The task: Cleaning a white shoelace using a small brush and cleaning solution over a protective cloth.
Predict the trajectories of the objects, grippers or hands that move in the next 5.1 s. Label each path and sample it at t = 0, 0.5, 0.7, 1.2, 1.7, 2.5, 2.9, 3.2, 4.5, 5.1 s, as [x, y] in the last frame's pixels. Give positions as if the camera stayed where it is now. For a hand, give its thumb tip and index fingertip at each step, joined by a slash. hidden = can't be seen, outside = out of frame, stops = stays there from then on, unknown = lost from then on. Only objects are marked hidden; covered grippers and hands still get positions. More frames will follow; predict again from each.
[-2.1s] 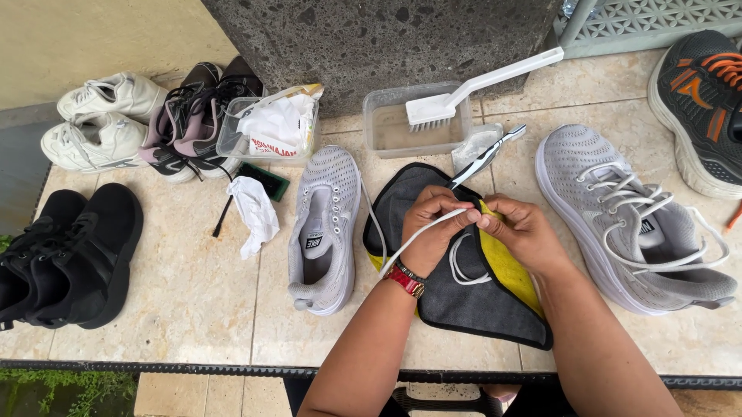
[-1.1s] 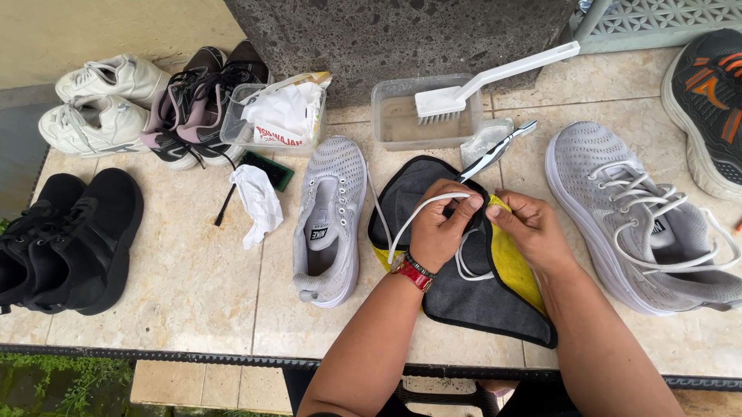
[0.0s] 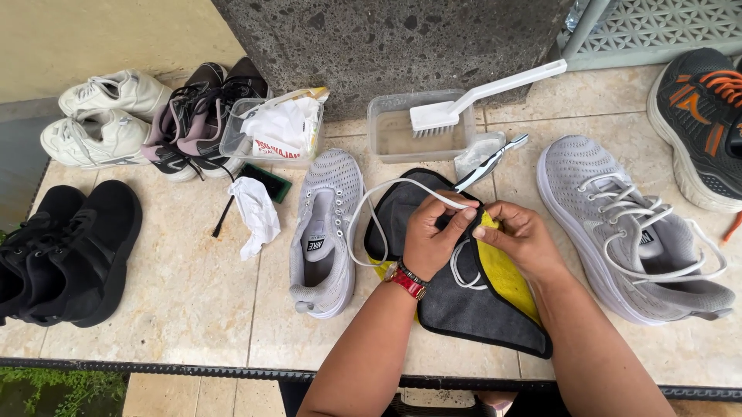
white shoelace: [417, 184] [412, 182] [411, 182] [414, 180] [415, 177] [406, 198] [414, 174] [407, 186] [401, 177] [394, 190]
left hand: [473, 209]/[476, 201] [464, 203]/[468, 203] [457, 200]/[461, 204] [394, 180]/[405, 178] [470, 211]/[468, 212] [470, 207]/[474, 202] [455, 198]/[454, 204] [428, 191]/[433, 191] [438, 191]/[441, 189] [387, 181]/[393, 189]
right hand: [475, 230]/[480, 231] [479, 222]/[482, 233] [483, 225]/[486, 233] [490, 227]/[491, 236] [483, 206]/[472, 217] [481, 215]/[473, 224] [479, 230]/[484, 240] [483, 239]/[492, 247] [472, 232]/[481, 243] [472, 246]/[488, 254]

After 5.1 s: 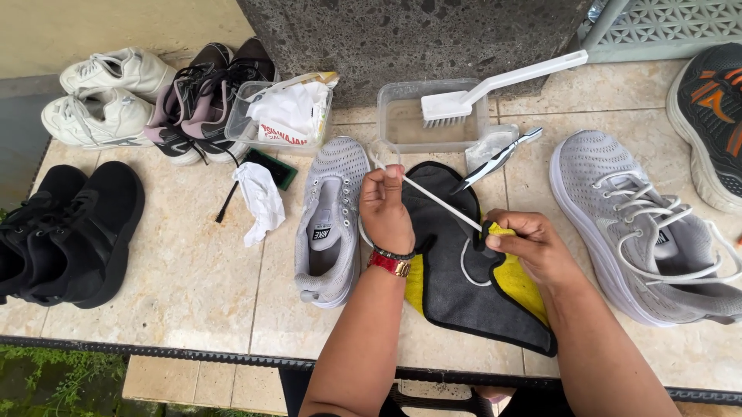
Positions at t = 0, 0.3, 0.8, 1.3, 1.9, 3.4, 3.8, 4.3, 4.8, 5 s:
white shoelace: [406, 181] [405, 181] [407, 173] [406, 180] [408, 191] [400, 176] [399, 159] [400, 176] [397, 177] [386, 174]
left hand: [399, 171]/[404, 179] [478, 203]/[481, 194] [459, 190]/[460, 189] [480, 201]/[478, 199] [491, 209]/[488, 202] [454, 186]/[456, 188] [485, 204]/[482, 196] [487, 203]/[485, 196] [444, 183]/[442, 189] [406, 175]/[407, 182]
right hand: [483, 240]/[500, 249] [490, 228]/[502, 236] [539, 186]/[524, 198] [510, 219]/[509, 227] [490, 220]/[490, 219] [486, 229]/[492, 240] [484, 220]/[486, 224] [491, 218]/[486, 216] [481, 228]/[489, 247] [477, 239]/[491, 259]

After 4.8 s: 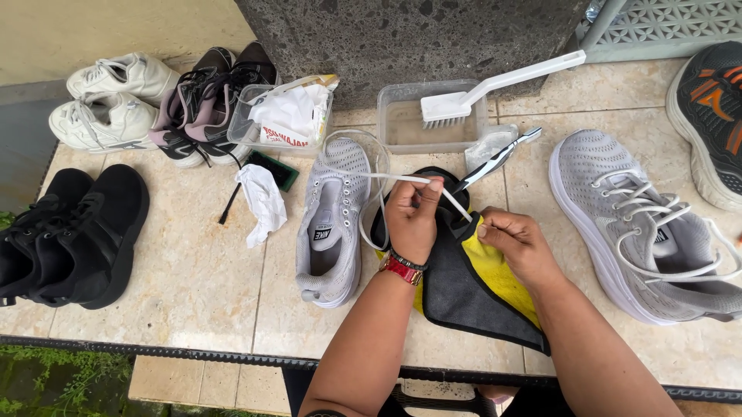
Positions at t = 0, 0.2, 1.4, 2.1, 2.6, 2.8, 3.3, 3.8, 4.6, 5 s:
white shoelace: [394, 177] [384, 174] [378, 182] [359, 173] [390, 249] [393, 250] [389, 255] [392, 256] [392, 258] [398, 250]
left hand: [441, 183]/[439, 189] [403, 174]/[405, 182] [413, 175]/[419, 178] [399, 167]/[403, 164] [484, 199]/[482, 193] [476, 195]/[478, 191] [450, 185]/[452, 176] [472, 197]/[467, 184] [439, 182]/[436, 177] [449, 192]/[458, 185]
right hand: [478, 227]/[487, 246] [474, 238]/[489, 257] [475, 232]/[483, 250] [491, 228]/[496, 240] [494, 212]/[495, 216] [494, 209]/[494, 222] [516, 200]/[517, 192] [497, 213]/[503, 216] [481, 219]/[486, 213] [487, 191]/[486, 168]

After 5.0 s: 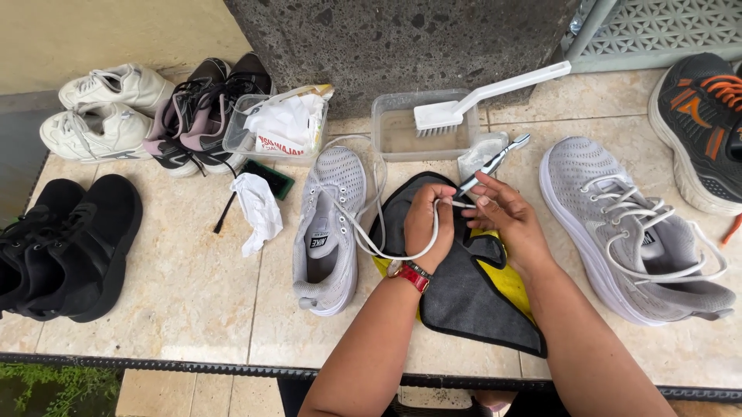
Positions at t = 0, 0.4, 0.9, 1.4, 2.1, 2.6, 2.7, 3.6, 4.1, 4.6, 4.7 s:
white and dark blue toothbrush: [493, 163] [527, 172] [515, 185] [497, 196] [482, 200] [478, 203] [497, 191] [478, 202] [481, 201] [491, 195] [472, 213]
left hand: [444, 200]/[452, 193] [459, 200]/[452, 188] [445, 190]/[440, 189] [434, 185]/[430, 188] [438, 187]/[437, 191] stops
right hand: [480, 199]/[479, 177] [501, 195]/[515, 180] [518, 201]/[507, 195] [501, 204]/[485, 204] [487, 206]/[481, 213] [488, 210]/[481, 211] [500, 201]/[491, 203] [480, 209]/[477, 214] [481, 210]/[479, 212] [489, 206]/[485, 209] [480, 212]/[476, 215]

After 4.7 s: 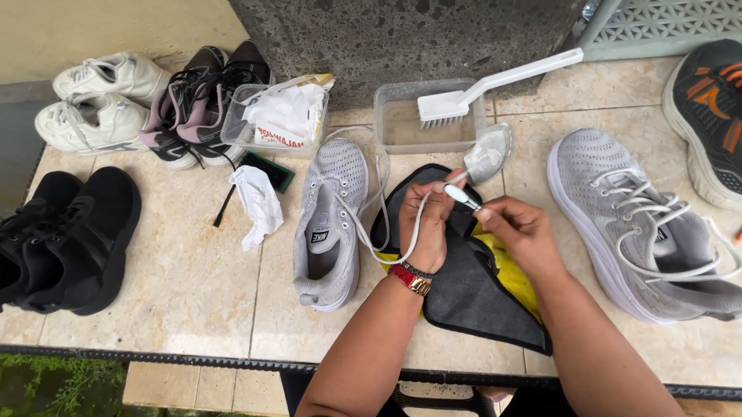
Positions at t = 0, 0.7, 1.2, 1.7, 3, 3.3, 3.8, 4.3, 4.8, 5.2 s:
white shoelace: [392, 262] [392, 263] [392, 265] [409, 254] [398, 239] stops
white and dark blue toothbrush: [478, 207] [500, 185] [505, 178] [559, 192] [552, 193] [570, 190] [473, 210] [481, 208] [491, 203] [490, 204]
left hand: [442, 182]/[439, 189] [436, 183]/[434, 192] [442, 185]/[441, 192] [504, 219]/[491, 197] [452, 188]/[450, 179] [453, 189]/[451, 180] [441, 185]/[431, 178] [442, 187]/[438, 178] [449, 185]/[455, 185] [451, 192]/[457, 193]
right hand: [486, 205]/[482, 209] [498, 198]/[495, 199] [510, 190]/[503, 191] [523, 191]/[523, 194] [507, 200]/[519, 197] [531, 184]/[537, 176] [478, 212]/[472, 218] [485, 211]/[477, 209] [496, 204]/[489, 205] [491, 204]/[486, 205]

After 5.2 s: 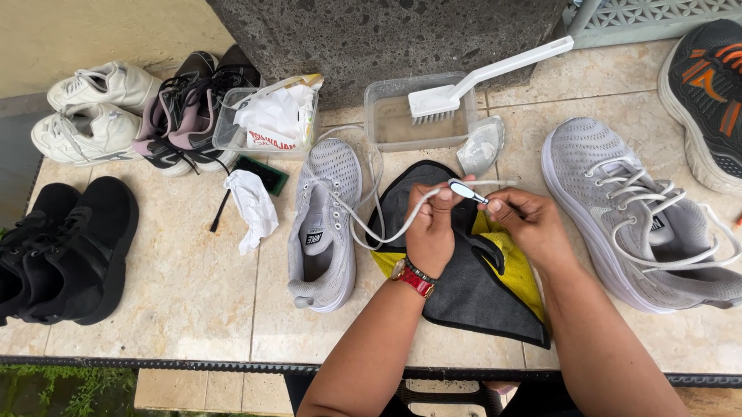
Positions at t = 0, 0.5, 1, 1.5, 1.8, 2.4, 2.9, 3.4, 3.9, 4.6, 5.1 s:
white shoelace: [392, 239] [390, 240] [388, 242] [393, 240] [394, 236] [398, 231] [400, 223] [400, 225] [401, 225] [397, 239] [396, 241]
white and dark blue toothbrush: [483, 200] [483, 200] [496, 196] [493, 195] [495, 196] [488, 204] [486, 209] [504, 198] [496, 206] [495, 208] [490, 210]
left hand: [443, 190]/[450, 190] [438, 188]/[445, 188] [431, 189]/[438, 189] [443, 191]/[447, 189] [449, 185]/[453, 177] [454, 191]/[456, 180] [467, 196]/[461, 188] [463, 195]/[458, 189] [465, 197]/[457, 197] [453, 189]/[456, 188] [452, 189]/[455, 190]
right hand: [485, 200]/[480, 201] [485, 200]/[480, 203] [497, 195]/[491, 198] [498, 193]/[489, 198] [497, 197]/[487, 200] [494, 211]/[483, 191] [488, 217]/[481, 189] [495, 208]/[492, 182] [491, 214]/[488, 186] [492, 212]/[489, 178] [493, 212]/[489, 203]

